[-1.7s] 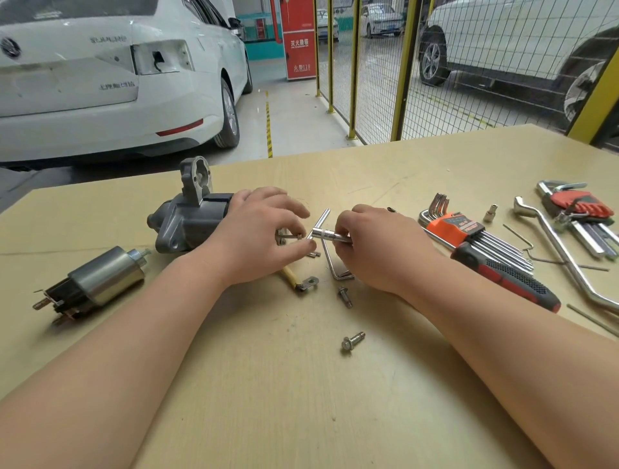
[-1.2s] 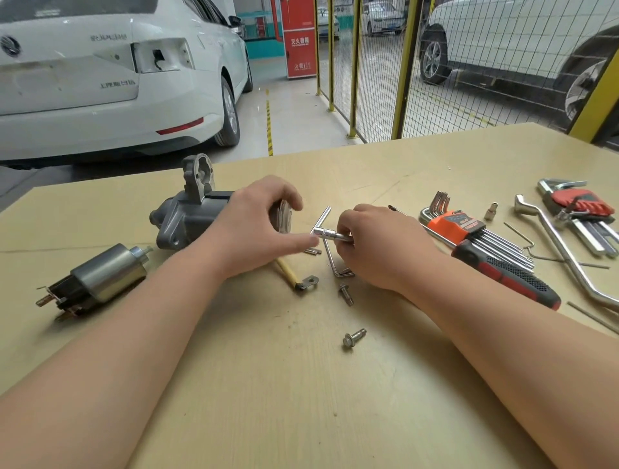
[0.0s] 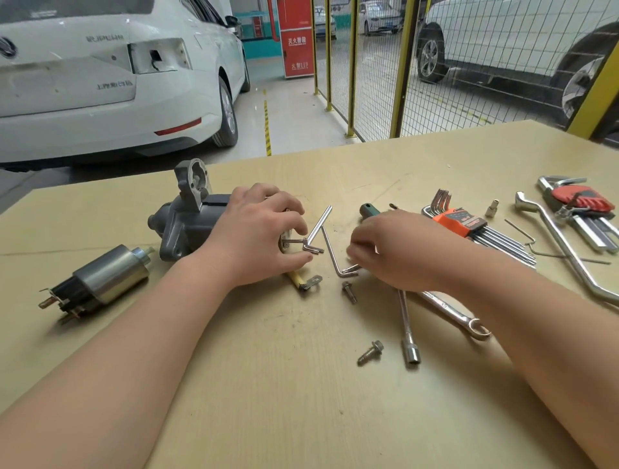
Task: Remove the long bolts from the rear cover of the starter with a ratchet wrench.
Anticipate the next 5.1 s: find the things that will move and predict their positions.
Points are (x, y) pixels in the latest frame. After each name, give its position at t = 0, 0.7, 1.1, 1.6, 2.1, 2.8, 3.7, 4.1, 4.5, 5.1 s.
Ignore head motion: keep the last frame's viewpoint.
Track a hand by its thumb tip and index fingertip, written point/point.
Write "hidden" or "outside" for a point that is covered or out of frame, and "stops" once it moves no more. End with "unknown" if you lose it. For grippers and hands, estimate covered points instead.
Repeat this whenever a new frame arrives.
grey starter motor: (208, 220) (202, 232) (203, 233) (205, 233) (209, 228) (222, 227) (221, 228) (222, 227) (228, 224) (224, 237)
chrome socket with extension bar: (406, 324) (348, 251) (331, 257) (332, 258) (369, 242) (310, 257) (310, 264) (309, 256) (316, 247) (389, 259)
long thin steel bolt: (294, 241) (291, 258) (288, 258) (289, 257) (303, 251) hidden hidden hidden (304, 255) (364, 256)
long thin steel bolt: hidden hidden (285, 213) (286, 214) hidden hidden hidden hidden hidden (298, 225)
left hand: (311, 253)/(304, 234) (297, 260)/(298, 210) (297, 259)/(299, 243) (296, 261)/(295, 255) (298, 252)/(295, 249) (305, 258)/(291, 210) (305, 258)/(295, 200) (301, 260)/(298, 200) (303, 259)/(290, 195) (304, 272)/(277, 213)
right hand: (348, 243)/(370, 260) (372, 245)/(362, 248) (351, 249)/(345, 256) (351, 251)/(348, 257) (379, 246)/(382, 247) (308, 256)/(318, 266) (313, 260)/(323, 259) (306, 256)/(318, 261) (314, 245)/(331, 263) (391, 270)/(417, 269)

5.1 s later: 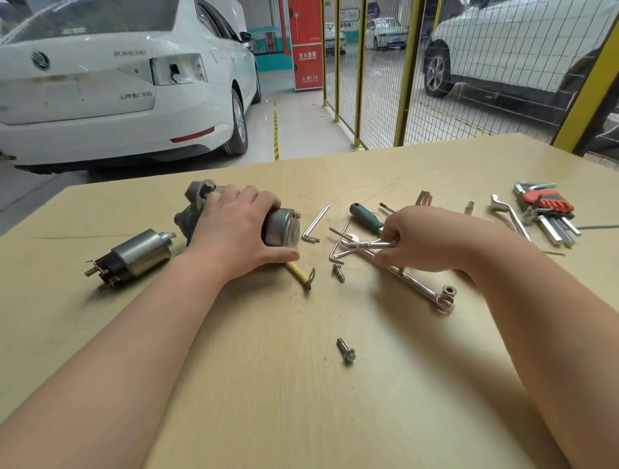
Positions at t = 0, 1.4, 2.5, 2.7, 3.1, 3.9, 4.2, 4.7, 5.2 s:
grey starter motor: (235, 222) (219, 241) stops
chrome socket with extension bar: (371, 245) (319, 231) (316, 238) stops
long thin steel bolt: (297, 215) (291, 232) (292, 238) stops
left hand: (300, 254)/(280, 206) (293, 248)/(277, 234) (296, 254)/(283, 237) stops
right hand: (372, 253)/(395, 254) (334, 223)/(333, 236) (320, 230)/(326, 233) (333, 240)/(332, 244) (325, 240)/(330, 232) (335, 243)/(333, 246) (321, 238)/(328, 232) (331, 235)/(332, 228) (331, 235)/(331, 232)

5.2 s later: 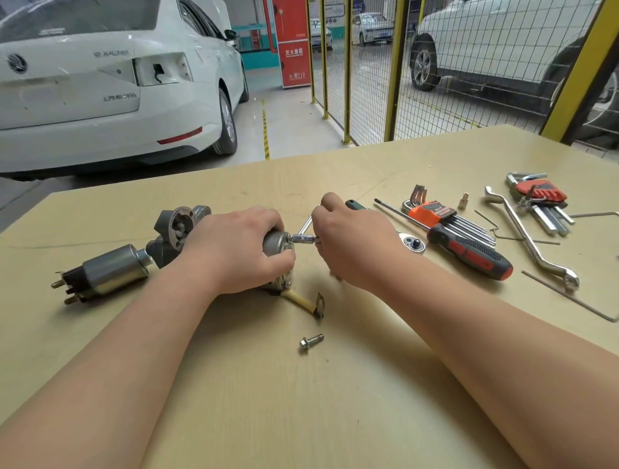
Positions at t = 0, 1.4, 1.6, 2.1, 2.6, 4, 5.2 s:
chrome socket with extension bar: (308, 239) (308, 238) (307, 239) (307, 239) (331, 253) (338, 242) (333, 249)
left hand: (293, 248)/(283, 236) (292, 248)/(286, 233) (292, 249)/(301, 228) (305, 242)/(305, 228) (296, 235)/(302, 230) (312, 233)/(308, 238) (323, 241)/(324, 224)
right hand: (328, 234)/(328, 231) (331, 233)/(330, 226) (331, 243)/(327, 245) (323, 242)/(324, 231) (353, 261)/(371, 270) (357, 235)/(373, 256) (346, 244)/(351, 267)

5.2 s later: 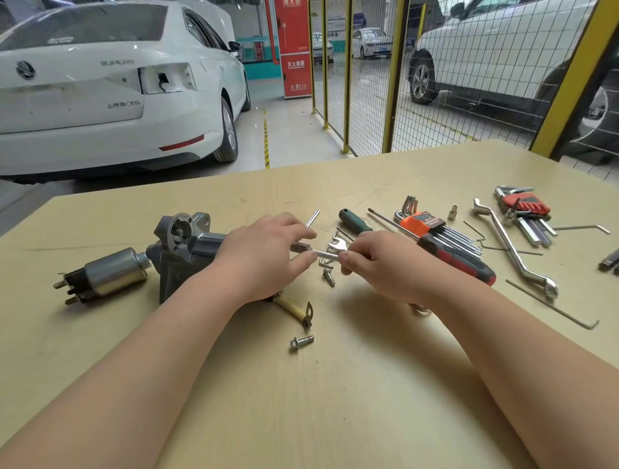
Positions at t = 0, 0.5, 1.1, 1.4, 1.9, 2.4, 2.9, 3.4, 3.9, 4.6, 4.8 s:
left hand: (316, 248)/(318, 232) (314, 245)/(310, 243) (314, 247)/(313, 241) (317, 251)/(313, 239) (315, 249)/(308, 234) stops
right hand: (338, 251)/(343, 274) (334, 244)/(340, 249) (340, 245)/(341, 251) (343, 246)/(343, 247) (346, 248)/(347, 251) (340, 246)/(339, 246) (323, 254)/(333, 235) (337, 250)/(337, 234) (332, 254)/(336, 241) (333, 251)/(336, 237) (327, 251)/(332, 241)

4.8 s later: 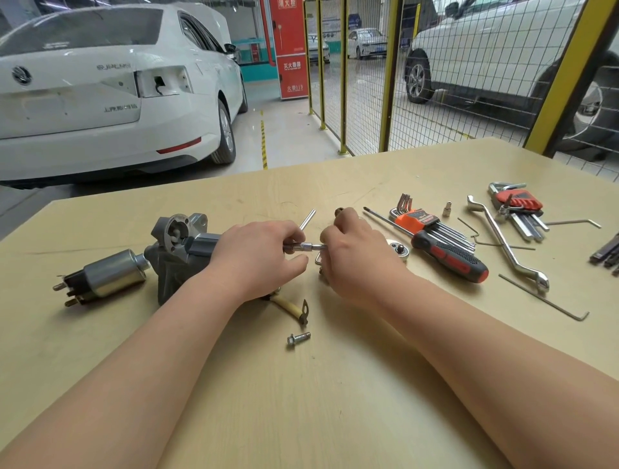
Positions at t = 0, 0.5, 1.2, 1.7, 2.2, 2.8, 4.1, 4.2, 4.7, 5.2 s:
left hand: (305, 249)/(303, 238) (305, 250)/(303, 238) (306, 251)/(303, 238) (305, 250)/(302, 239) (305, 249)/(302, 240) (304, 250)/(302, 239) (307, 251)/(305, 238) (306, 252)/(304, 239) (307, 251)/(304, 240) (292, 250)/(304, 214)
right hand: (323, 249)/(328, 239) (321, 250)/(329, 239) (327, 251)/(327, 240) (323, 253)/(327, 244) (324, 250)/(329, 238) (324, 251)/(329, 245) (331, 250)/(329, 235) (328, 251)/(328, 232) (333, 247)/(337, 233) (304, 242)/(314, 248)

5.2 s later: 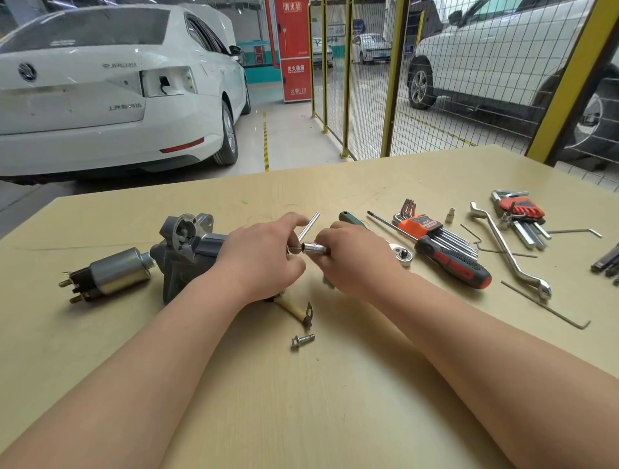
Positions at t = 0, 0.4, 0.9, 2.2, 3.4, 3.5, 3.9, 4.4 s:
chrome socket with extension bar: (315, 249) (306, 254) (328, 237) (386, 216) (298, 250) (298, 251) (301, 249) (303, 249)
long thin steel bolt: (294, 249) (297, 247) (301, 245) (355, 234) (319, 285) stops
left hand: (297, 252)/(310, 217) (296, 255)/(311, 221) (296, 256)/(311, 220) (302, 252)/(313, 229) (303, 276)/(285, 249) (305, 275)/(287, 248) (304, 274)/(298, 242) (301, 272)/(298, 244)
right hand: (310, 245)/(319, 251) (302, 253)/(303, 247) (315, 240)/(330, 255) (386, 221)/(403, 233) (309, 245)/(312, 253) (311, 246)/(312, 244) (316, 248)/(312, 247) (316, 254)/(315, 244)

